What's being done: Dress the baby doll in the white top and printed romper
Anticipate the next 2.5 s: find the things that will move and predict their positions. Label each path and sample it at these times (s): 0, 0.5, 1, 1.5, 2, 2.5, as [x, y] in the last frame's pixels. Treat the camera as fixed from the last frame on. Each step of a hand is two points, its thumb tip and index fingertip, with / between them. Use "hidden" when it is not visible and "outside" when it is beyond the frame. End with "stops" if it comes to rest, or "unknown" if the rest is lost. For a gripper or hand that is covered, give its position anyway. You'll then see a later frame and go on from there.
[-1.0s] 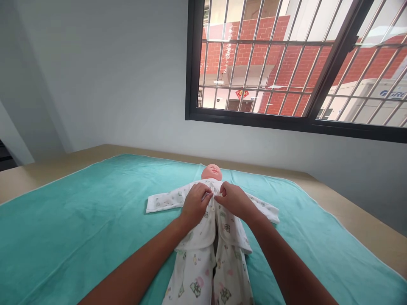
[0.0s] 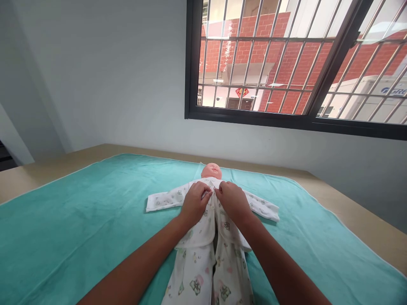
left hand: [210, 192]/[211, 194] [210, 192]/[211, 194] [214, 186]/[215, 190] stops

